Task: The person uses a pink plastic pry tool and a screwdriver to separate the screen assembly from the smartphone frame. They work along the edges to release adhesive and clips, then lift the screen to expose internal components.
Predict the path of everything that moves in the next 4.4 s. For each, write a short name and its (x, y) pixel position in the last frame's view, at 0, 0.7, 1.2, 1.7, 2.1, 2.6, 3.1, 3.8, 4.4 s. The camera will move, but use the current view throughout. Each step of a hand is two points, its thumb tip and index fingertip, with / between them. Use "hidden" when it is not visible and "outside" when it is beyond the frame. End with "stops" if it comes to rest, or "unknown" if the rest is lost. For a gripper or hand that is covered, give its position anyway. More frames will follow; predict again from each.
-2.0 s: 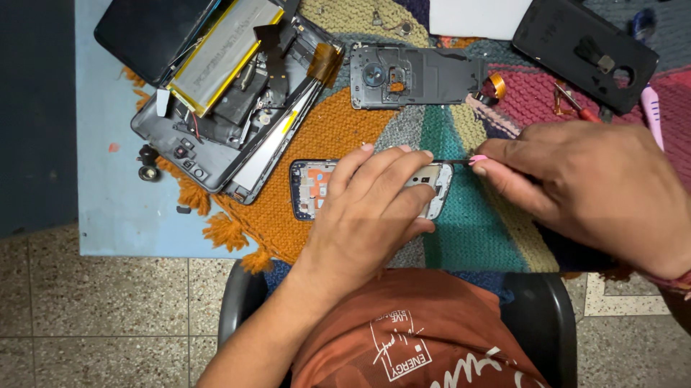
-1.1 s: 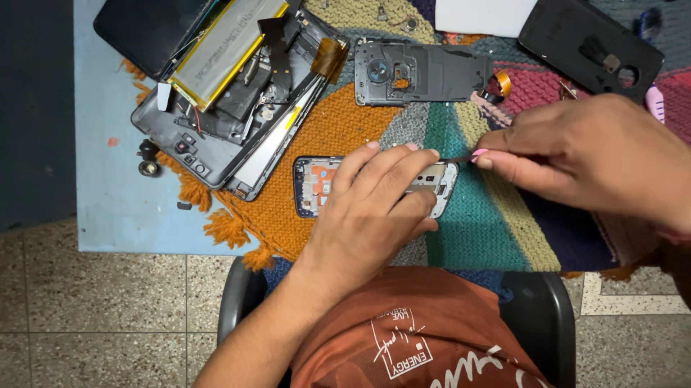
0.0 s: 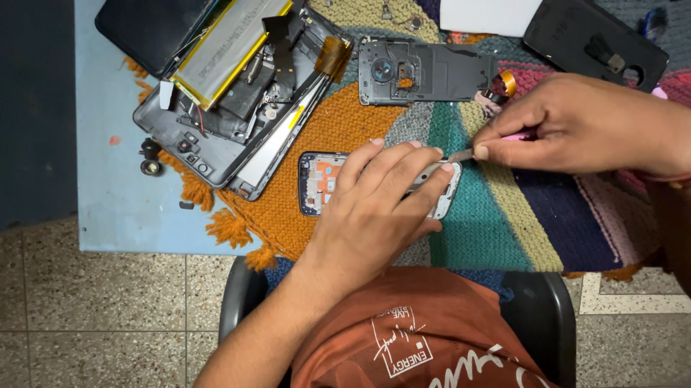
pink utility knife: (518, 137) (521, 142) (505, 133) (477, 162) (525, 206) (523, 215) (525, 223) stops
left hand: (434, 230)/(449, 170) (433, 230)/(447, 178) (435, 234)/(441, 169) (435, 232)/(439, 166) (437, 231)/(441, 165) (437, 232)/(440, 164) (436, 232)/(443, 162) (435, 232)/(441, 151) (437, 232)/(443, 153)
right hand: (489, 164)/(482, 153) (484, 166)/(478, 148) (473, 158)/(474, 149) (478, 182)/(480, 161) (476, 187)/(475, 168) (471, 194)/(466, 165) (472, 198)/(464, 168) (471, 192)/(479, 195) (458, 182)/(458, 167)

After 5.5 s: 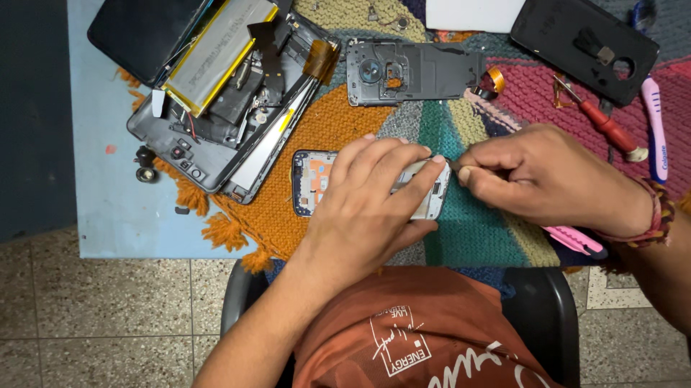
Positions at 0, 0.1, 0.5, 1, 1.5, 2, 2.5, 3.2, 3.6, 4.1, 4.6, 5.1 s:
opened smartphone frame with screen assembly: (370, 185) (370, 185) (371, 185) (371, 187) (370, 181) (370, 181) (368, 182) (378, 202) (377, 206) (374, 206) stops
pink utility knife: (531, 211) (531, 211) (532, 206) (534, 209) (533, 215) (532, 215) (531, 218) (543, 234) (538, 234) (550, 206) (541, 187) (537, 194)
left hand: (426, 229)/(441, 162) (426, 229)/(441, 162) (427, 229)/(444, 165) (427, 225)/(447, 166) (431, 226)/(436, 152) (431, 224)/(437, 150) (432, 223)/(428, 146) (447, 228)/(425, 144) (447, 229)/(420, 146) (450, 226)/(421, 144) (449, 225)/(429, 148) (447, 226)/(434, 147)
right hand: (463, 183)/(461, 179) (467, 183)/(465, 183) (470, 182)/(464, 186) (469, 195)/(460, 197) (472, 186)/(459, 180) (463, 187)/(464, 183) (459, 184)/(455, 180) (465, 180)/(478, 186) (460, 178)/(477, 189) (458, 172)/(460, 174) (450, 176)/(444, 163) (463, 179)/(461, 174)

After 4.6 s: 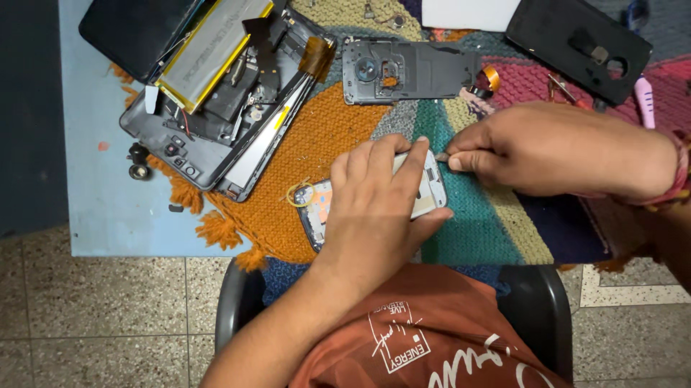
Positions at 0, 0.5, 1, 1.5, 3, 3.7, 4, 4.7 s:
pink utility knife: (534, 178) (531, 185) (541, 189) (545, 200) (555, 135) stops
left hand: (445, 218)/(425, 141) (443, 218)/(430, 140) (448, 217)/(448, 151) (447, 213)/(433, 137) (427, 219)/(393, 138) stops
right hand: (446, 169)/(439, 158) (458, 172)/(456, 169) (465, 185)/(456, 178) (474, 189)/(473, 172) (415, 163)/(433, 129) (417, 144)/(435, 138) (417, 142)/(429, 136) (413, 152)/(425, 137)

